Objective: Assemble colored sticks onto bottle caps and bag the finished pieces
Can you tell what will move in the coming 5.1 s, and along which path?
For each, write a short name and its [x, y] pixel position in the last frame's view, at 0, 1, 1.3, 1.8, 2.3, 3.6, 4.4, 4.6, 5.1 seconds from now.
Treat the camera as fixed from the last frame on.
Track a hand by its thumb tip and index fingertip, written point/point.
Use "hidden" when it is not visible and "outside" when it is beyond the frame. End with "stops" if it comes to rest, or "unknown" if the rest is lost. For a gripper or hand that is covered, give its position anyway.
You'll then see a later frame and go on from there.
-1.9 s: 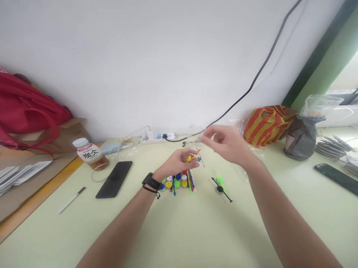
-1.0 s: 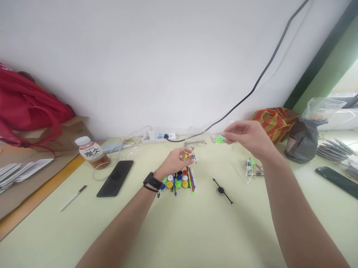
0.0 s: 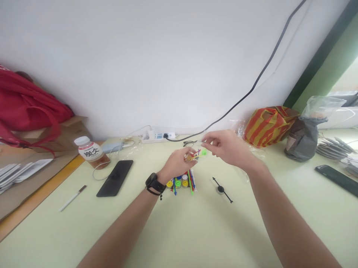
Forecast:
green cap with stick: [204, 152] [207, 157] [204, 157] [204, 158] [199, 159] [198, 157] [189, 152] [191, 154] [193, 156]
black cap with stick: [221, 189] [221, 189] [221, 189] [221, 189] [221, 189] [221, 189] [223, 185] [220, 177] [212, 138]
left hand: [197, 161]/[197, 154] [197, 164]/[198, 158] [199, 165]/[199, 160] [202, 167]/[199, 160] [202, 164]/[200, 161] [203, 168]/[202, 156] [197, 154]/[195, 151] [198, 158]/[196, 151] [199, 159]/[197, 156]
right hand: [204, 144]/[205, 148] [211, 155]/[214, 160] [206, 156]/[210, 160] [205, 153]/[203, 154] [205, 160]/[199, 156] [204, 151]/[203, 155] [218, 181]/[215, 180] [217, 174]/[214, 172] [222, 131]/[220, 128]

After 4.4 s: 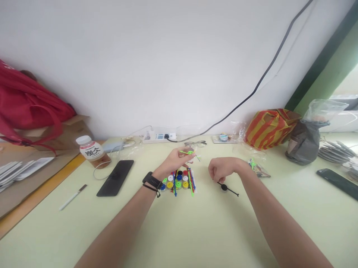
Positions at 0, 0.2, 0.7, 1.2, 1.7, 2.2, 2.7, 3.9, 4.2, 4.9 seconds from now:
clear plastic bag of colored pieces: [190, 156] [192, 157] [191, 157] [193, 158] [194, 158] [197, 160] [196, 161] [193, 155] [195, 159] [191, 156]
green cap with stick: [190, 153] [192, 155] [194, 157] [197, 160] [198, 158] hidden hidden [195, 158] [196, 162] [192, 159]
black cap with stick: [224, 187] [221, 179] [214, 139] [205, 143] [199, 154] [201, 159] [198, 159] hidden hidden hidden
left hand: [198, 155]/[196, 152] [199, 159]/[197, 152] [201, 160]/[198, 157] [203, 164]/[199, 160] [204, 163]/[200, 161] [204, 161]/[207, 153] [201, 152]/[206, 148] [189, 144]/[188, 144] [189, 147]/[188, 143] [184, 144]/[186, 143]
right hand: [218, 182]/[216, 182] [218, 175]/[215, 174] [224, 132]/[222, 129] [213, 139]/[214, 138] [209, 145]/[209, 148] [205, 151]/[205, 155] [201, 155]/[201, 153] [203, 143]/[204, 147] [204, 144]/[201, 141] [204, 143]/[202, 147]

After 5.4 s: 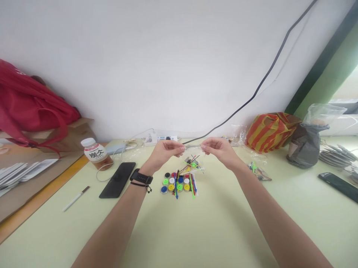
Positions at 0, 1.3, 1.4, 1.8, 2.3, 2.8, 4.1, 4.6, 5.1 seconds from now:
clear plastic bag of colored pieces: [192, 161] [191, 158] [192, 158] [193, 157] [191, 155] [195, 157] [193, 164] [194, 173] [197, 172]
green cap with stick: [194, 164] [193, 161] [193, 160] [194, 158] [192, 157] [195, 159] hidden [194, 174] [197, 174]
left hand: [186, 149]/[185, 148] [186, 150]/[183, 144] [186, 150]/[184, 143] [182, 148]/[184, 146] [188, 149]/[188, 145] [185, 150]/[186, 149] [193, 154]/[193, 156] [190, 158]/[186, 163] [195, 161]/[194, 160]
right hand: [202, 147]/[202, 148] [202, 149]/[200, 145] [202, 148]/[200, 143] [204, 146]/[202, 145] [202, 149]/[199, 147] [204, 149]/[201, 148] [196, 153]/[200, 158] [199, 160]/[202, 165] [202, 161]/[205, 168]

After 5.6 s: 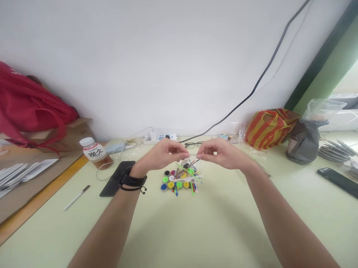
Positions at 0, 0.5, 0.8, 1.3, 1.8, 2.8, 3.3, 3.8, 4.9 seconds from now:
clear plastic bag of colored pieces: [187, 170] [197, 164] [230, 145] [267, 196] [278, 195] stops
green cap with stick: [191, 171] [201, 165] hidden hidden hidden hidden hidden hidden hidden
blue bottle cap: [180, 178] [180, 178] [180, 178] [180, 178] [180, 178] hidden hidden [190, 181] [189, 178]
yellow bottle cap: [186, 185] [186, 185] [186, 185] [186, 185] [186, 185] hidden hidden [197, 189] [197, 190]
green bottle cap: [180, 185] [180, 185] [180, 185] [180, 185] [180, 185] [182, 185] [185, 186] [190, 188] hidden
white bottle cap: [186, 179] [186, 179] [186, 179] [186, 179] [186, 179] hidden hidden [196, 182] [196, 182]
red bottle cap: [186, 173] [186, 173] [186, 173] [186, 173] [186, 173] hidden hidden [195, 178] [197, 171]
black bottle cap: [180, 173] [180, 173] [180, 173] [180, 173] [180, 173] hidden hidden [189, 176] [185, 172]
yellow bottle cap: [171, 185] [171, 185] [171, 185] [171, 185] hidden hidden [173, 185] [167, 175] [167, 175]
bunch of colored sticks: [176, 183] [176, 183] [176, 183] [176, 183] [176, 183] [176, 183] [177, 182] [173, 171] [172, 170]
bunch of colored sticks: [193, 185] [193, 185] [193, 185] [193, 185] [193, 185] hidden hidden [201, 185] [205, 181]
left hand: [190, 156]/[189, 159] [187, 150]/[183, 156] [178, 143]/[176, 148] [162, 162]/[162, 161] [174, 181]/[178, 169] [176, 183]/[181, 171] [178, 183]/[180, 170] [174, 174]/[175, 162] [186, 187]/[198, 182]
right hand: [198, 157]/[202, 162] [209, 154]/[214, 159] [240, 140]/[244, 143] [262, 210]/[264, 216] [253, 192]/[253, 185] [183, 189]/[180, 188] [185, 188]/[182, 188] [200, 185]/[197, 174] [200, 197]/[196, 192]

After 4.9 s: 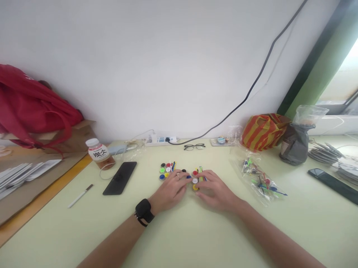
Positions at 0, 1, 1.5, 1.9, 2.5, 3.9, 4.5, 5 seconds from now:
blue bottle cap: [189, 177] [184, 191] [183, 190] [189, 189] [187, 184] [193, 187] [194, 185] [195, 184]
blue stick: hidden hidden [208, 175] [204, 169] [202, 177] [189, 190] [196, 189] [196, 187]
yellow bottle cap: [195, 188] [195, 175] stops
white bottle cap: [195, 180] [194, 171] stops
left hand: [185, 186]/[197, 181] [193, 192]/[196, 182] [184, 195]/[192, 184] [192, 192]/[192, 191] [194, 189]/[191, 183] [196, 190]/[196, 189] [195, 188]/[195, 181] [194, 188]/[192, 182]
right hand: [198, 194]/[194, 189] [208, 178]/[203, 176] [211, 174]/[208, 176] [208, 174]/[203, 171] [208, 180]/[202, 181] [201, 188]/[197, 184] [202, 184]/[198, 172] [202, 188]/[206, 164]

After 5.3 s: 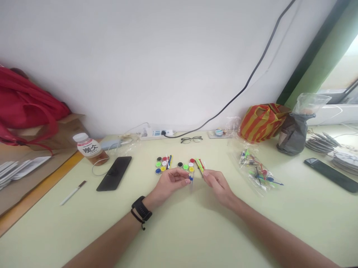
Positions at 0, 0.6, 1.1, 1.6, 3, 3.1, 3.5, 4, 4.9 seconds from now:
blue bottle cap: [191, 179] [190, 176] [190, 177] [191, 176] [223, 155] hidden hidden hidden [221, 161]
blue stick: [191, 181] [191, 180] [191, 180] [192, 178] [223, 152] [218, 164] [222, 160] stops
white stick: hidden hidden hidden hidden [207, 171] [207, 171] [207, 171] [209, 174] [199, 167]
left hand: [190, 183]/[188, 177] [189, 178]/[187, 173] [189, 180]/[188, 173] [189, 179]/[189, 174] [193, 190]/[198, 174] [193, 190]/[198, 175] [191, 187]/[196, 180] [189, 185]/[193, 176] [189, 186]/[192, 177]
right hand: [205, 172]/[212, 188] [196, 184]/[194, 164] [196, 181]/[198, 178] [195, 184]/[201, 158] [223, 158]/[225, 162] [219, 164]/[221, 169] [223, 161]/[224, 163] [211, 170]/[209, 174] [205, 169]/[200, 170]

